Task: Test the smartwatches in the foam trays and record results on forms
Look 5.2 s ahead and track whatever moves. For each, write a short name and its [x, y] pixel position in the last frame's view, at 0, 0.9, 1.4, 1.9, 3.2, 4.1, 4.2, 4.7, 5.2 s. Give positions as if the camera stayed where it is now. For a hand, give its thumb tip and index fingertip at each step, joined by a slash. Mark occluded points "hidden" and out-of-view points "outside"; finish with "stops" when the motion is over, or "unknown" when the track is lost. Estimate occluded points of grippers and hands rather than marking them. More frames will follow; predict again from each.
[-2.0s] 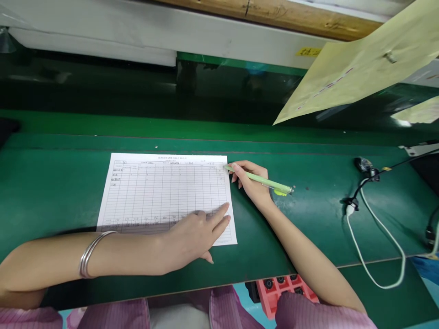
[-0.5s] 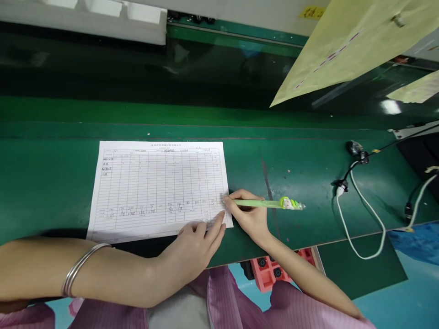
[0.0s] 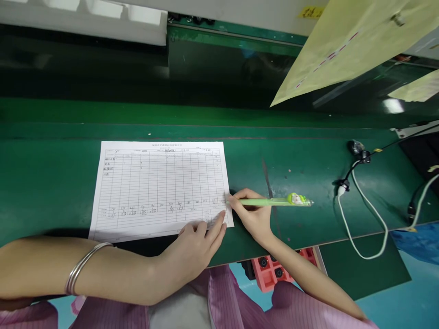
stack of white paper forms: [163, 187] [163, 187] [159, 194] [159, 193] [174, 196] [183, 196] [183, 196] [176, 201] [175, 202]
light green pen with charm: [270, 202] [281, 222] [280, 225] [281, 226] [287, 237] [299, 255] [302, 256] [306, 255] [315, 258]
left hand: [205, 243]/[224, 225] [37, 197]/[61, 176] [82, 201]/[88, 171] [96, 212]/[105, 181] [97, 214]/[105, 177] [101, 224]/[105, 180] [99, 225]/[103, 180] [94, 233]/[101, 185] [93, 239]/[100, 189]
right hand: [228, 193]/[232, 205] [247, 199]/[246, 186] [245, 203]/[244, 192] [245, 199]/[243, 193] [240, 206]/[238, 194] [250, 210]/[248, 199] [252, 210]/[250, 199] [254, 214]/[249, 202] [259, 213]/[252, 207]

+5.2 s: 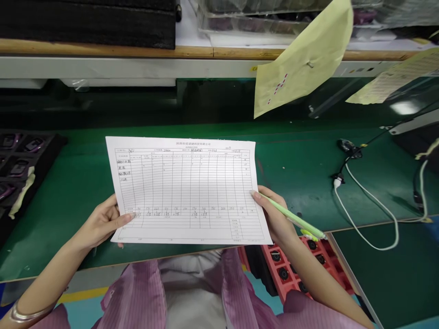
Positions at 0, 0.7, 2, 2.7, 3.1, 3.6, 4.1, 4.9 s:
stack of white paper forms: [188, 191] [260, 203] [201, 164] stops
light green pen with charm: [292, 217] [404, 257] [212, 193] stops
left hand: [134, 214]/[135, 183] [156, 229]/[164, 185] [182, 200]/[181, 193] stops
right hand: [250, 191]/[246, 190] [333, 204]/[336, 197] [184, 200]/[187, 206] [182, 201]/[185, 208] [183, 201]/[186, 208] stops

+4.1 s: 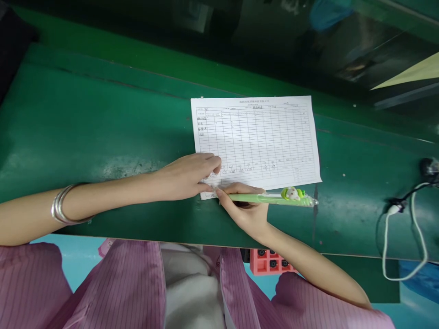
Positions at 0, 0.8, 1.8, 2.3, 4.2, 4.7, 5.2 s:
stack of white paper forms: [255, 143] [255, 143] [255, 143] [255, 143] [259, 162] [247, 200] [239, 187]
light green pen with charm: [268, 198] [268, 197] [273, 198] [272, 199] [373, 196] [324, 278] [299, 276]
right hand: [218, 189]/[221, 202] [220, 189]/[222, 201] [221, 188]/[224, 199] [221, 188]/[224, 199] [375, 176]/[358, 171] [310, 258]/[319, 237] [290, 243]/[284, 236]

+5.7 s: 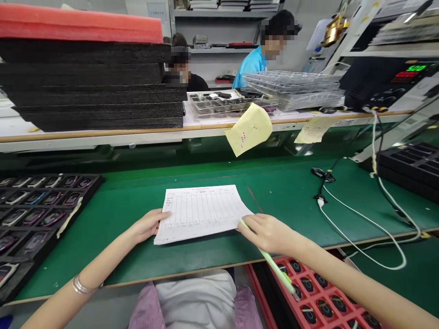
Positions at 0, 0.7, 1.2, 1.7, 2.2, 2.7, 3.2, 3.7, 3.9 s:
stack of white paper forms: [204, 212] [201, 218] [192, 223] [198, 222] [200, 227] [189, 251] stops
light green pen with charm: [270, 260] [270, 256] [268, 261] [269, 191] [251, 165] [240, 263] [240, 291] [246, 283] [250, 263]
right hand: [244, 226]/[243, 228] [235, 240]/[239, 239] [237, 246]/[242, 245] [239, 181]/[241, 186] [231, 161]/[234, 165] [240, 280]/[235, 276] [225, 313]/[223, 279] [225, 265]/[220, 272] [228, 237]/[224, 244]

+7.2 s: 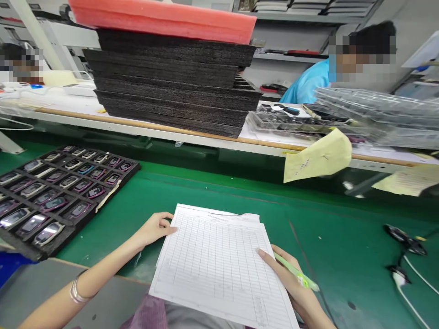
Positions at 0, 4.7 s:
right hand: [258, 249]/[257, 250] outside

